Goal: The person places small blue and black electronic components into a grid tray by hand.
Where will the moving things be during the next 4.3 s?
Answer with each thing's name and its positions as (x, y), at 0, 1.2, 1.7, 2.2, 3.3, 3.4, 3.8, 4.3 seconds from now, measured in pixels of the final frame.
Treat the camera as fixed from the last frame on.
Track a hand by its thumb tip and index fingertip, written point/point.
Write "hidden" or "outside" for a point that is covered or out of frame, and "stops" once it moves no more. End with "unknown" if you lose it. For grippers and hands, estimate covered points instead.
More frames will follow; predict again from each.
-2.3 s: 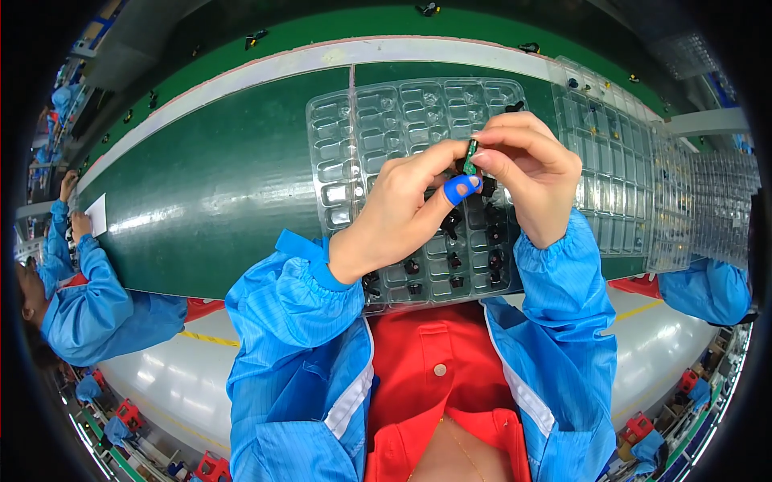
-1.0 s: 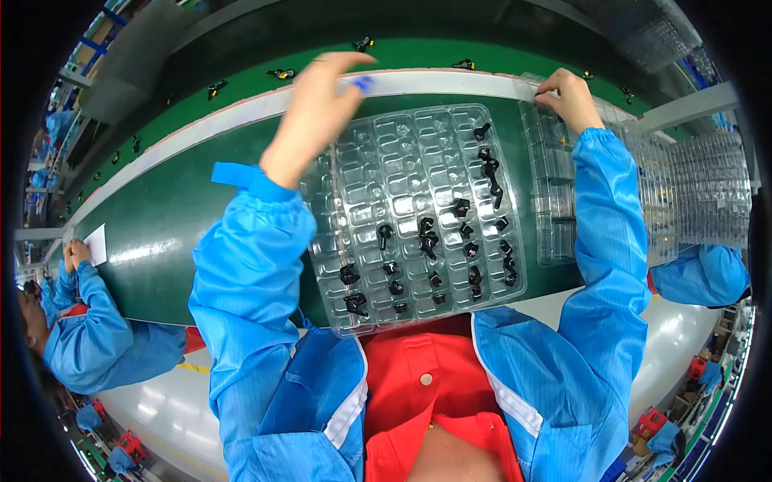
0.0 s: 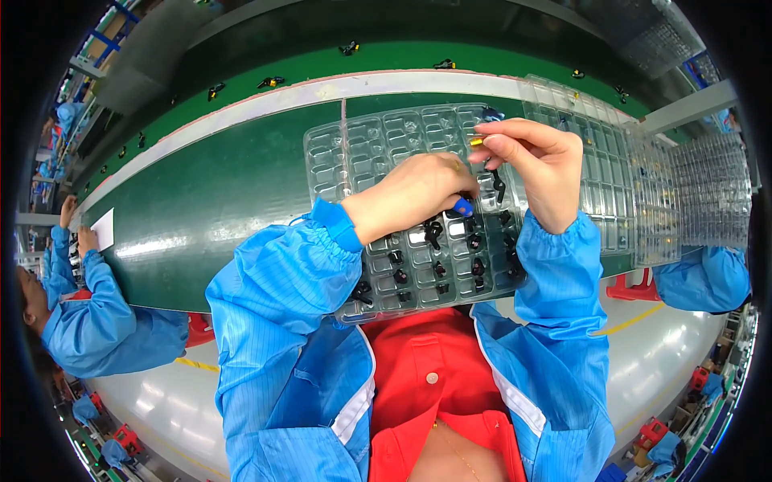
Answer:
black earbud shell: (464, 199) (408, 141) (427, 150) (448, 182) (452, 171) (454, 168) (456, 166) (462, 161)
wired earbud circuit with yellow battery: (486, 127) (429, 176) (441, 163) (445, 189) (455, 172) (457, 170) (460, 168) (464, 153)
left hand: (458, 202)/(469, 190) (407, 138)/(419, 139) (421, 151)/(430, 146) (440, 179)/(449, 174) (449, 184)/(454, 182) (452, 182)/(456, 180) (448, 184)/(447, 174) (450, 181)/(449, 165)
right hand: (492, 144)/(481, 127) (449, 184)/(445, 176) (455, 185)/(458, 172) (448, 188)/(451, 160) (463, 184)/(464, 174) (465, 180)/(466, 174) (472, 171)/(468, 164) (468, 170)/(459, 146)

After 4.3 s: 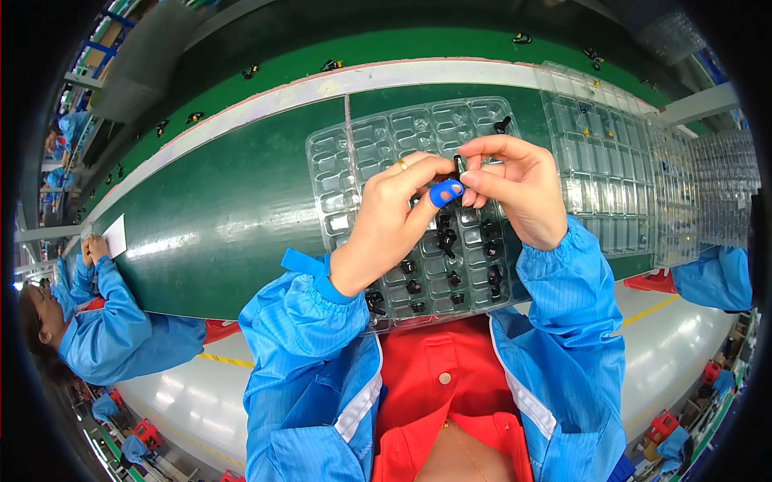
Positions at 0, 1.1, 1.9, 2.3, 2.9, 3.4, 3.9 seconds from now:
black earbud shell: (460, 172) (445, 184) (387, 60) (384, 48) (312, 59) stops
wired earbud circuit with yellow battery: (460, 167) (447, 179) (390, 56) (387, 44) (313, 61) stops
black earbud shell: (430, 201) (430, 201) (430, 201) (430, 201) (430, 198) (405, 154) (411, 158)
wired earbud circuit with yellow battery: (595, 60) (595, 60) (595, 60) (559, 50) (519, 54) (335, 291) (400, 211)
left hand: (450, 188)/(450, 171) (446, 204)/(452, 180) (390, 74)/(410, 62) (387, 62)/(398, 45) (419, 199)/(429, 179) (402, 154)/(405, 141) (400, 166)/(406, 150)
right hand: (469, 179)/(460, 150) (455, 181)/(449, 168) (578, 68)/(576, 61) (564, 55)/(562, 46) (548, 61)/(537, 56) (480, 140)/(472, 139) (460, 169)/(457, 154)

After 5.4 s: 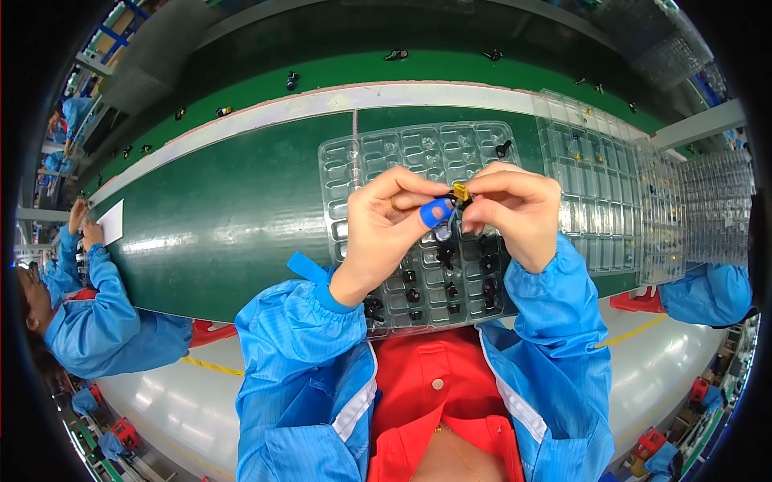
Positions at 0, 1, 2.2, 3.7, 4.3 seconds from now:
black earbud shell: (456, 199) (454, 181) (458, 186) (336, 56) (300, 69)
wired earbud circuit with yellow battery: (460, 196) (457, 190) (459, 181) (338, 60) (300, 69)
wired earbud circuit with yellow battery: (600, 88) (600, 88) (600, 88) (600, 88) (547, 55)
left hand: (444, 214)/(442, 189) (449, 199)/(458, 187) (451, 207)/(453, 181) (336, 71)/(336, 51) (444, 238)/(459, 219)
right hand: (465, 212)/(463, 192) (478, 185)/(469, 177) (467, 190)/(455, 163) (566, 82)/(564, 79) (548, 61)/(551, 59)

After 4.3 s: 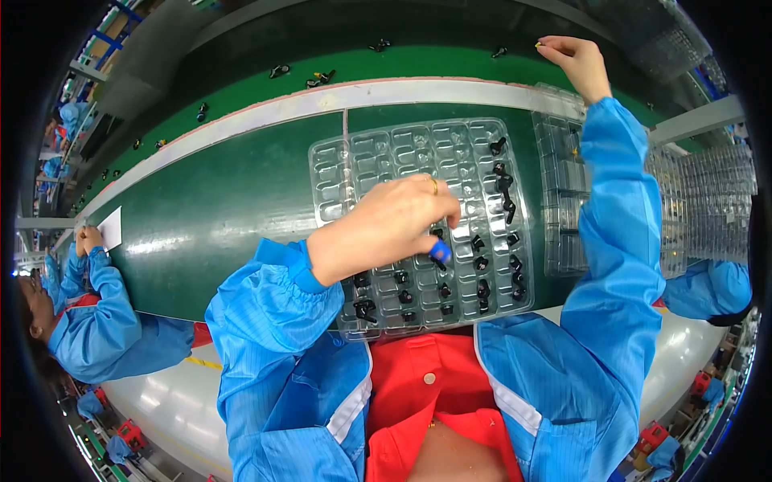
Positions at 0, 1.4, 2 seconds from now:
black earbud shell: (437, 235) (442, 172) (455, 152)
wired earbud circuit with yellow battery: (538, 46) (359, 387) (333, 422)
left hand: (434, 239)/(449, 220) (453, 183)/(461, 164) (460, 156)/(461, 147)
right hand: (545, 50)/(549, 48) (482, 153)/(475, 152) (478, 159)/(479, 147)

